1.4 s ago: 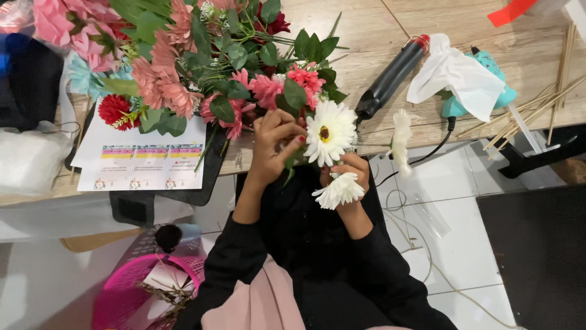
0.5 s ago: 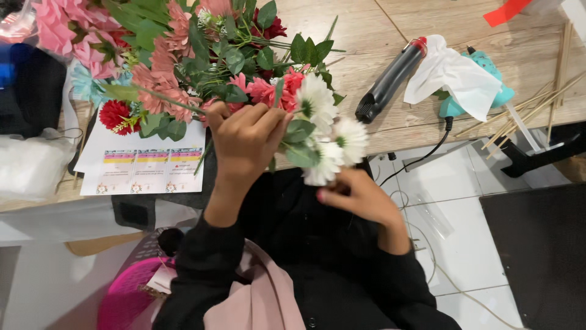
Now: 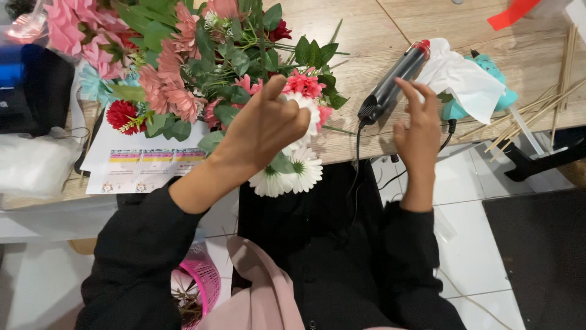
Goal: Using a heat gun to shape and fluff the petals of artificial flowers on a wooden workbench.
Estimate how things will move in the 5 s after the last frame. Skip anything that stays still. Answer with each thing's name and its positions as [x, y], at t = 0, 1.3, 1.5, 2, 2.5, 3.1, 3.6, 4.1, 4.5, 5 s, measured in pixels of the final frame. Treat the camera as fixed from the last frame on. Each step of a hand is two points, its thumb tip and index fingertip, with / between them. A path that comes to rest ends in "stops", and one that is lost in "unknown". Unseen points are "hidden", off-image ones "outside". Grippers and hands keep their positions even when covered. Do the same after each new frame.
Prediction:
white artificial daisy bunch: [286, 156] [298, 143] [298, 144] [300, 151] [297, 150] stops
black heat gun with red nozzle: [394, 82] [426, 112] [429, 120] [448, 141] [405, 160] [407, 157] [430, 160] [441, 171] [447, 172] [426, 177]
left hand: [269, 118]/[281, 132] [284, 121]/[289, 115] [281, 127]/[292, 117] [287, 121]/[291, 135] [297, 129]/[301, 133] [297, 130]/[300, 135] [293, 127]/[297, 134] [293, 149]/[296, 158] [295, 143]/[305, 151] [276, 119]/[276, 134]
right hand: [402, 122]/[397, 81] [475, 140]/[444, 102] [487, 146]/[447, 112] [497, 171]/[482, 138] [431, 196]/[423, 148] [436, 189]/[423, 143] [467, 200]/[450, 148] [496, 198]/[456, 154] [506, 197]/[465, 154] [478, 219]/[446, 166]

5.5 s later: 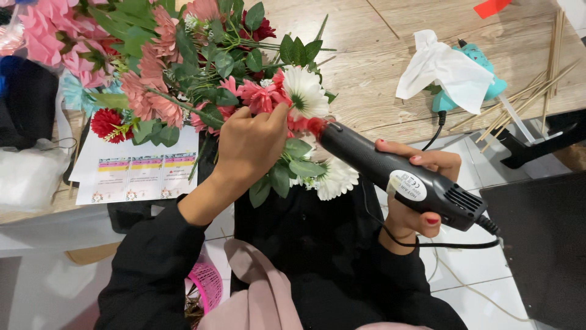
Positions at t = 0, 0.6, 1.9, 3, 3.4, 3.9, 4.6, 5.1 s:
white artificial daisy bunch: [295, 147] [296, 143] [295, 144] [279, 147] [277, 129] [279, 137] [274, 140] [276, 142]
black heat gun with red nozzle: [398, 176] [453, 164] [427, 161] [418, 111] [405, 113] [398, 101] [356, 92] [366, 98]
left hand: [270, 123]/[279, 125] [298, 146]/[294, 157] [284, 147]/[299, 158] [269, 127]/[264, 134] [241, 122]/[243, 124] [251, 146]/[242, 121] [236, 145]/[245, 127] [237, 143]/[259, 130]
right hand: [441, 223]/[421, 165] [537, 189]/[483, 149] [489, 170]/[441, 142] [493, 139]/[466, 110] [469, 135]/[449, 115] [444, 126]/[438, 110] [360, 149]/[335, 111] [390, 142]/[358, 114]

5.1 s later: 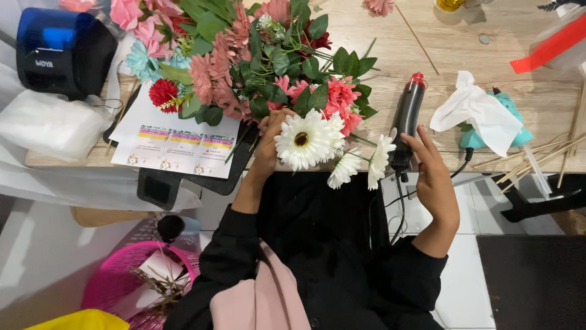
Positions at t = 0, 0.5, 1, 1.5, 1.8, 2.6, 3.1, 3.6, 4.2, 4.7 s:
white artificial daisy bunch: [319, 144] [317, 144] [321, 144] [324, 143] [325, 142] [327, 124] [340, 139] [343, 142] [335, 145] [331, 148]
left hand: [284, 136]/[305, 130] [291, 138]/[306, 136] [283, 133]/[294, 122] [292, 139]/[311, 124] [289, 138]/[298, 120] [301, 123]/[304, 108] [313, 138]/[308, 136] [332, 155]/[335, 152] [320, 158]/[320, 154] [328, 155]/[328, 150]
right hand: [424, 166]/[401, 134] [307, 178]/[304, 154] [277, 168]/[286, 133] [301, 152]/[298, 132] [294, 145]/[291, 127] [361, 169]/[348, 143] [350, 163]/[347, 150] [350, 161]/[344, 149] [344, 178]/[341, 175] [430, 158]/[425, 126]

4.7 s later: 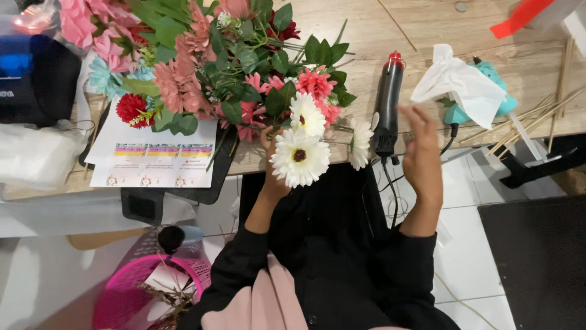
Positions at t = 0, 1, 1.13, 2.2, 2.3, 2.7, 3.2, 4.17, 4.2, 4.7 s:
black heat gun with red nozzle: [388, 103] [432, 129] [434, 140] [414, 193] [414, 192] [414, 193] [421, 194] [425, 190] [426, 188] [419, 196]
left hand: [304, 150]/[305, 145] [303, 157]/[303, 152] [301, 156]/[302, 153] [283, 166]/[299, 143] [284, 166]/[300, 145] [286, 166]/[300, 140] [287, 164]/[302, 141] [296, 155]/[307, 146] stops
right hand: [412, 140]/[402, 107] [487, 173]/[472, 137] [495, 177]/[470, 146] [487, 215]/[451, 184] [485, 215]/[453, 185] [480, 219]/[447, 185] [483, 220]/[452, 183] [477, 220]/[456, 183] [478, 218]/[458, 181] [477, 230]/[454, 191]

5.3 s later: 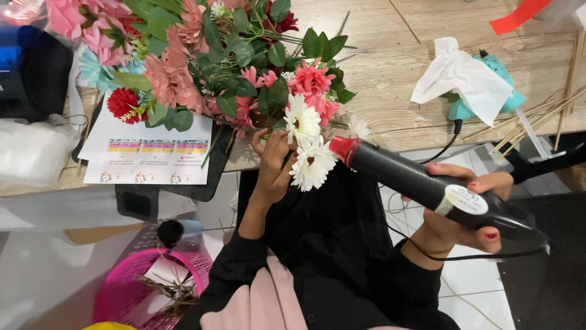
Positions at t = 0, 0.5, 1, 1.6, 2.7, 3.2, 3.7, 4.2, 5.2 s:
black heat gun with red nozzle: [432, 189] [441, 195] [422, 195] [414, 193] [433, 207] [424, 199] [425, 209] [424, 199] [417, 205]
left hand: [295, 151]/[300, 146] [295, 152]/[300, 147] [295, 154]/[302, 135] [296, 153]/[302, 139] [294, 153]/[299, 145] [297, 154]/[301, 147] [295, 154]/[301, 140] [295, 154]/[301, 146] [288, 170]/[298, 140]
right hand: [495, 230]/[473, 184] [517, 237]/[490, 194] [494, 225]/[463, 188] [478, 219]/[451, 183] [499, 244]/[476, 204] [491, 243]/[467, 195] [484, 244]/[461, 205] [488, 235]/[466, 193] [479, 237]/[457, 200]

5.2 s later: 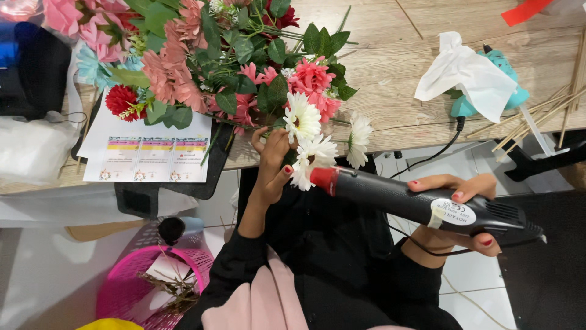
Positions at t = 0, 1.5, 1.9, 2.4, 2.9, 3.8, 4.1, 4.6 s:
white artificial daisy bunch: [309, 139] [316, 124] [308, 123] [311, 129] [308, 127] [302, 130] stops
black heat gun with red nozzle: [419, 203] [434, 214] [431, 212] [441, 189] [450, 193] [403, 223] [414, 223] [451, 216]
left hand: [288, 167]/[299, 137] [306, 144]/[338, 156] [284, 138]/[324, 149] [292, 152]/[328, 162] [298, 144]/[305, 166] [305, 118]/[316, 130] [303, 116]/[314, 127] [291, 115]/[301, 133]
right hand: [482, 236]/[459, 198] [500, 249]/[467, 205] [498, 250]/[466, 208] [513, 208]/[475, 177] [538, 224]/[496, 184] [434, 275]/[424, 229] [429, 275]/[440, 233] [502, 273]/[494, 223]

